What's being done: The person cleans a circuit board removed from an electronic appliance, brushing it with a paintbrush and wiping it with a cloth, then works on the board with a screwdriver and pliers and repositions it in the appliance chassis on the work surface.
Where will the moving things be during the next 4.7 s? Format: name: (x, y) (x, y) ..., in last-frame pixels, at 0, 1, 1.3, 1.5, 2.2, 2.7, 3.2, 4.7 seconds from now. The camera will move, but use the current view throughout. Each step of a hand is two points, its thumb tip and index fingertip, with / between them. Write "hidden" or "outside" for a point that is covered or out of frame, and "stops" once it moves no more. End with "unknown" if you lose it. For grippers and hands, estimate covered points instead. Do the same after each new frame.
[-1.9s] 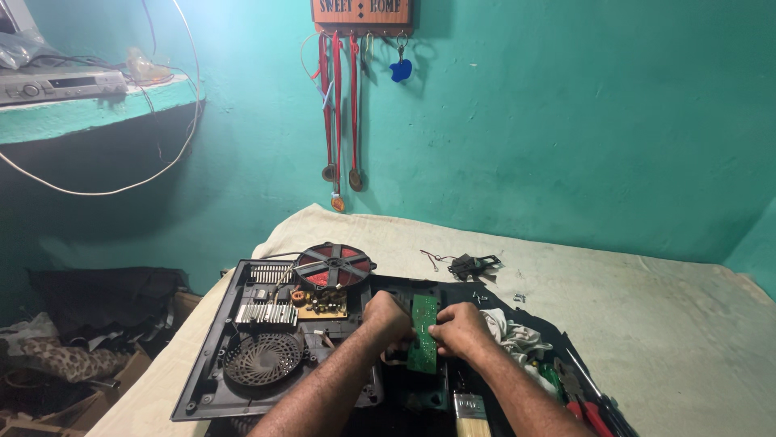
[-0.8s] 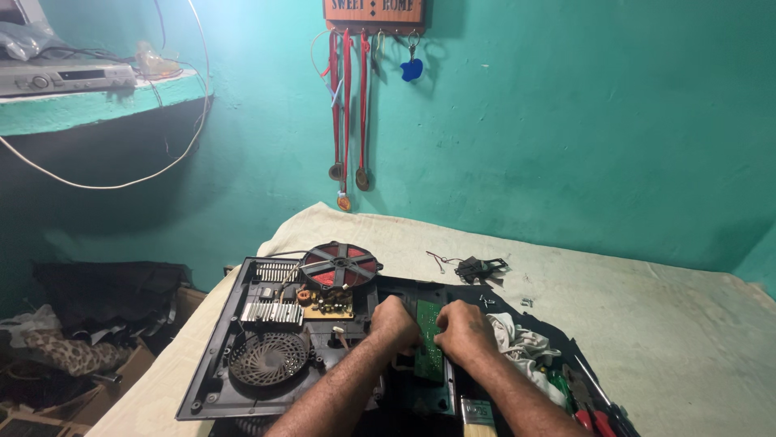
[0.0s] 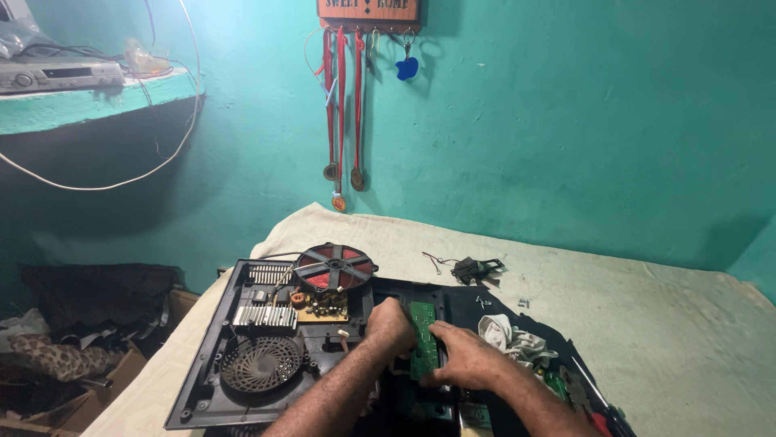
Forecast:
left hand: (415, 344)/(407, 322) (408, 354)/(411, 338) (409, 364)/(406, 346) (408, 363)/(407, 343) (412, 358)/(409, 341) (412, 366)/(405, 343) (415, 372)/(403, 347) (417, 369)/(414, 343)
right hand: (426, 385)/(434, 327) (426, 387)/(429, 341) (427, 385)/(433, 335) (425, 388)/(431, 333) (424, 386)/(426, 334) (425, 389)/(431, 328) (425, 388)/(430, 333) (462, 333)/(460, 314)

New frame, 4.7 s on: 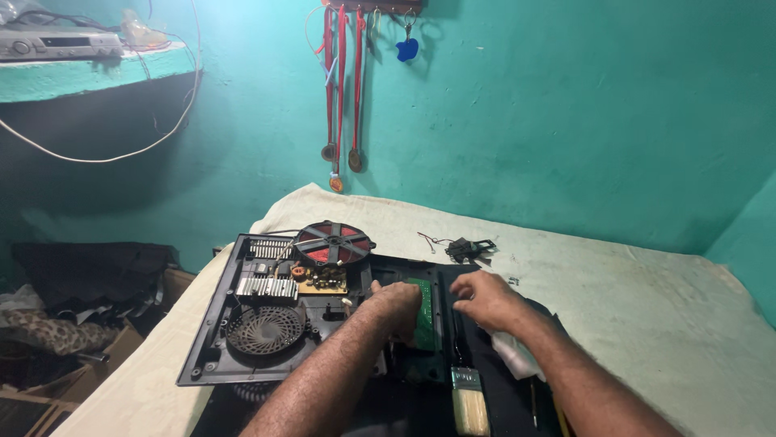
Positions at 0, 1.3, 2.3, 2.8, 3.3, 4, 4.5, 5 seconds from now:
left hand: (410, 344)/(408, 319) (413, 344)/(411, 315) (419, 350)/(423, 324) stops
right hand: (455, 310)/(453, 292) (500, 363)/(503, 362) (435, 287)/(430, 283) stops

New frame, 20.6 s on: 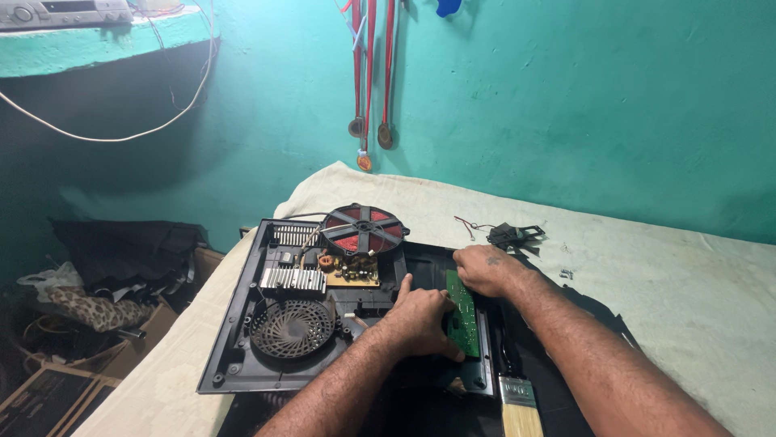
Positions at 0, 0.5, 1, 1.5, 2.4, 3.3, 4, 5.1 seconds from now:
green circuit board: (461, 313) (461, 313) (461, 312) (460, 312) (452, 293) stops
left hand: (458, 363)/(448, 314) (457, 364)/(448, 310) (455, 360)/(447, 311) (455, 360)/(446, 305) (452, 336)/(445, 311) (449, 333)/(447, 311) (448, 324)/(449, 309) (450, 327)/(448, 313)
right hand: (465, 269)/(466, 271) (466, 270)/(464, 267) (462, 267)/(462, 264) (456, 266)/(464, 270) (500, 345)/(501, 329) (521, 393)/(522, 399) (467, 315)/(462, 309) (462, 321)/(457, 314)

